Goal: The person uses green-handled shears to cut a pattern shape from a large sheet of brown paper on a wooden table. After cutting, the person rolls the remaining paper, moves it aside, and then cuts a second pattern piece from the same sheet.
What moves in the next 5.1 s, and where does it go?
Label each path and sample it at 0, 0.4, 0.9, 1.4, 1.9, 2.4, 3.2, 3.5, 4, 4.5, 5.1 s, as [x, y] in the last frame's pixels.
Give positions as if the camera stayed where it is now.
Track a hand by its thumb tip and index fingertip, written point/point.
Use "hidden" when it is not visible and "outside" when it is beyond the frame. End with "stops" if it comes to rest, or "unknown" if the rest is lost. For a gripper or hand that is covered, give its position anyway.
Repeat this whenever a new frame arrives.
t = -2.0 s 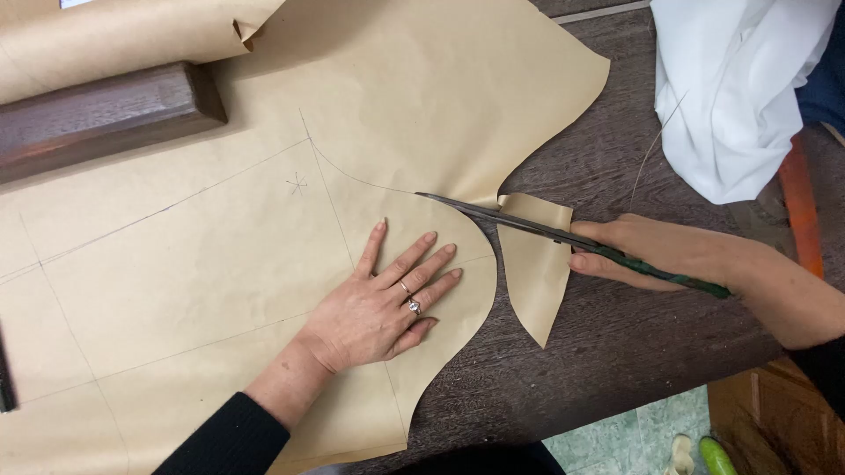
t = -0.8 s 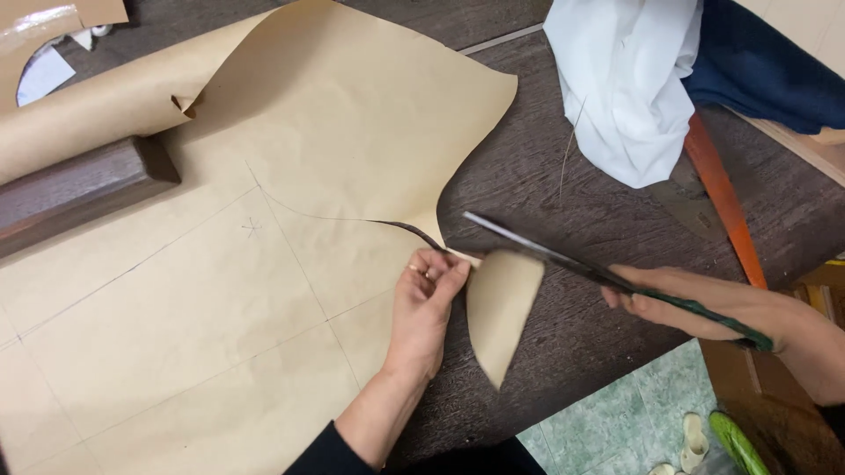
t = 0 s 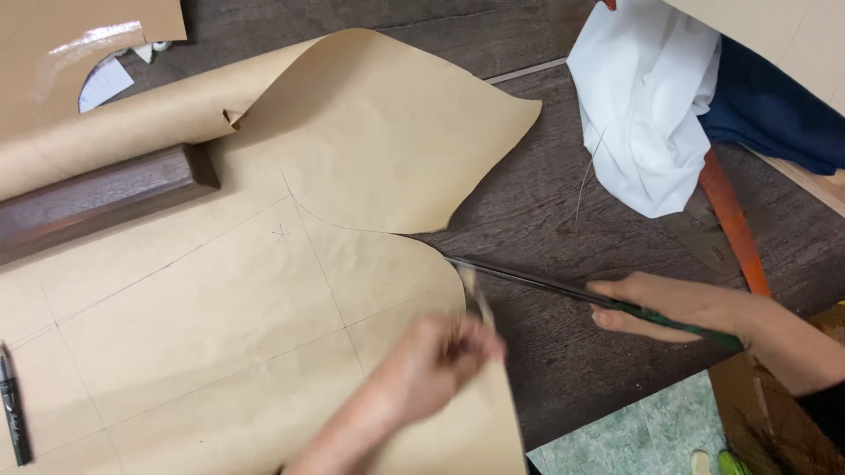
green-handled shears: [588, 297] [594, 304] [559, 276] [550, 274] [523, 262] [504, 257] [506, 253] [506, 252] [506, 250] [507, 247] [500, 247]
small curved brown paper scrap: [494, 376] [562, 174] stops
left hand: [492, 343]/[491, 360] [485, 220]/[489, 167] [445, 305]/[465, 277] [437, 301]/[437, 301] [431, 305]/[431, 303] [428, 303]/[432, 306] [346, 274]/[323, 228] stops
right hand: [589, 320]/[613, 326] [604, 326]/[589, 288] [574, 296]/[548, 281] [567, 298]/[553, 295] [530, 282]/[520, 292] [505, 280]/[517, 289] [513, 275]/[520, 273] [507, 274]/[502, 264] [504, 268]/[524, 274] [506, 268]/[531, 270] [499, 268]/[518, 273]

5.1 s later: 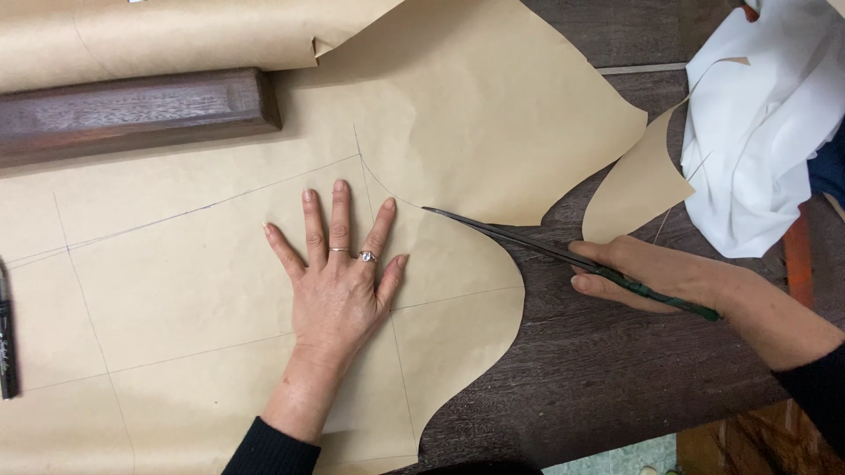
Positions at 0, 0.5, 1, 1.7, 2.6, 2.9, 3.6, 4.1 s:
green-handled shears: [572, 259] [572, 258] [564, 258] [556, 258] [553, 263] [548, 262] stops
right hand: [570, 282]/[584, 290] [570, 282]/[589, 291] [563, 281]/[561, 282] [557, 284]/[570, 292] [550, 285]/[565, 302] [549, 283]/[530, 260] [555, 285]/[544, 252] [541, 285]/[545, 301]

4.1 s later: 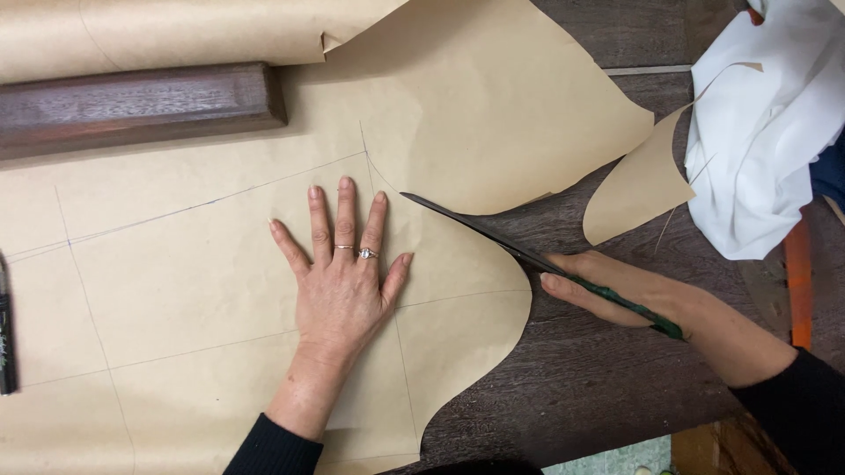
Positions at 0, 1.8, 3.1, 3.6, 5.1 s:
green-handled shears: [543, 264] [534, 267] [526, 273] [525, 273] [515, 284]
large brown paper sheet: [325, 223] [315, 230] [315, 227] [314, 228] [310, 231]
left hand: [411, 258]/[383, 195] [452, 387]/[464, 375] [362, 230]/[368, 199] [362, 229]/[371, 198] [463, 274]/[484, 265]
right hand: [541, 286]/[545, 301] [552, 294]/[536, 280] [518, 287]/[515, 301] [518, 283]/[521, 310] [506, 293]/[507, 283]

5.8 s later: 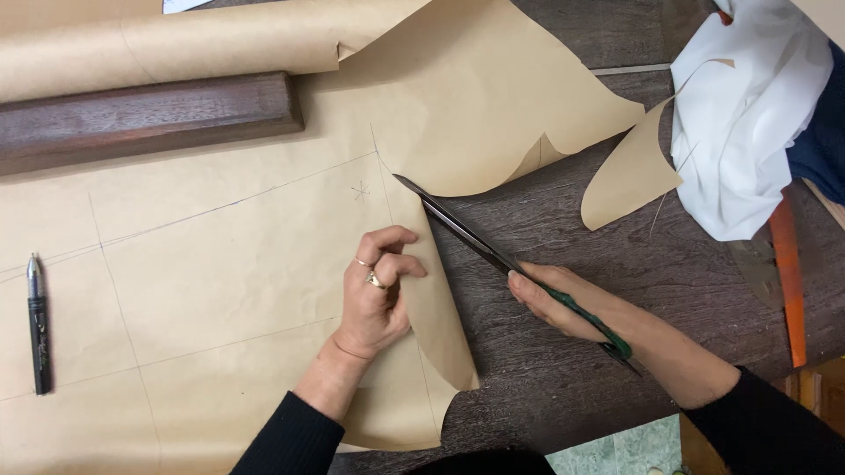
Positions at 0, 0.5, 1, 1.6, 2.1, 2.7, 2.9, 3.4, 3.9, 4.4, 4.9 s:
green-handled shears: [512, 268] [511, 269] [503, 269] [494, 274] [482, 272] [471, 273] [467, 273] [459, 275] [454, 273] [493, 293] [553, 335]
large brown paper sheet: [325, 224] [324, 222] [326, 220] [324, 219] [324, 219] [324, 219] [324, 219] [322, 220] [321, 220] [312, 227] [244, 272]
left hand: [419, 272]/[422, 274] [407, 272]/[395, 271] [387, 261]/[380, 276] [380, 254]/[376, 275] [378, 255]/[374, 274] [374, 250]/[371, 274] [374, 249]/[371, 273] [372, 249]/[371, 274] [372, 249]/[370, 273] [381, 235]/[375, 203] [428, 282]/[405, 225]
right hand: [510, 265]/[517, 304] [505, 268]/[517, 310] [497, 268]/[508, 310] [490, 272]/[493, 314] [478, 271]/[482, 313] [467, 272]/[468, 313] [465, 274]/[465, 315] [457, 280]/[455, 318] [446, 285]/[448, 314] [491, 291]/[479, 317] [554, 346]/[534, 373]

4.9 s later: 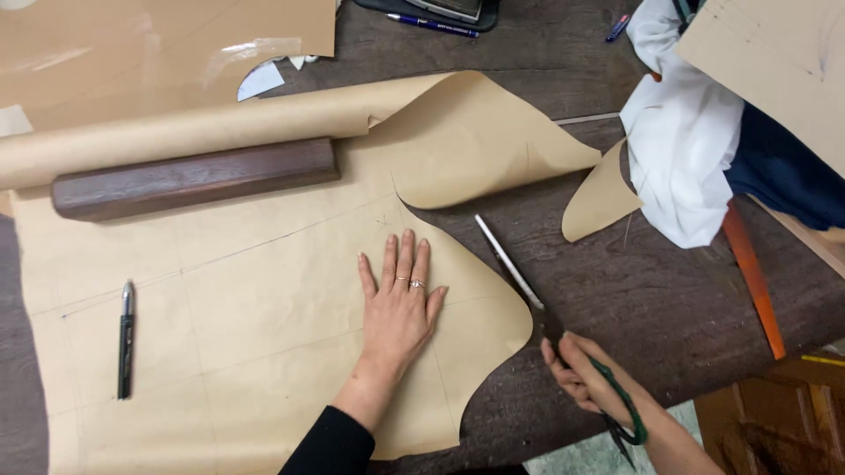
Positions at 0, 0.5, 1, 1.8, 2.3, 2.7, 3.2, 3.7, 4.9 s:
green-handled shears: [554, 329] [593, 331] [528, 187] [526, 232] [532, 239] [525, 230] [523, 226] [516, 222] [510, 222]
large brown paper sheet: [310, 270] [260, 302] [260, 302] [297, 302] [295, 293] stops
left hand: [444, 289]/[424, 241] [431, 339]/[418, 286] [424, 347]/[411, 302] [461, 317]/[420, 292] [441, 332]/[416, 290] [452, 306]/[422, 281] [389, 290]/[371, 255] stops
right hand: [556, 337]/[542, 365] [599, 353]/[579, 371] [536, 211]/[550, 208] [539, 236]/[548, 255] [534, 231]/[546, 265] [522, 220]/[540, 249] [524, 221]/[548, 234] [526, 227]/[524, 241] [517, 226]/[517, 239]

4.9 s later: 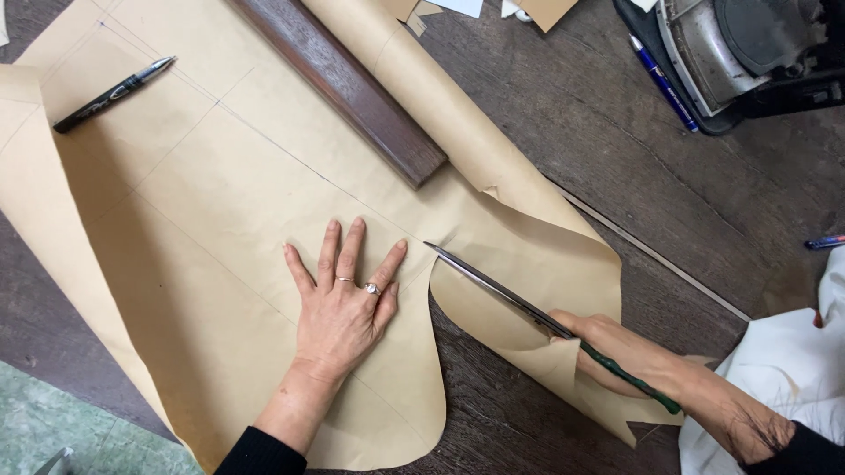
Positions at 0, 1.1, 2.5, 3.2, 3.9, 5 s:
green-handled shears: [556, 327] [538, 314] [513, 298] [510, 297] [504, 293] [479, 279]
left hand: [395, 285]/[405, 243] [394, 285]/[386, 234] [393, 284]/[372, 229] [334, 227]/[318, 175] stops
right hand: [559, 338]/[548, 347] [530, 320]/[524, 326] [505, 306]/[519, 329] [504, 306]/[517, 328] [506, 299]/[498, 317] [476, 284]/[487, 310]

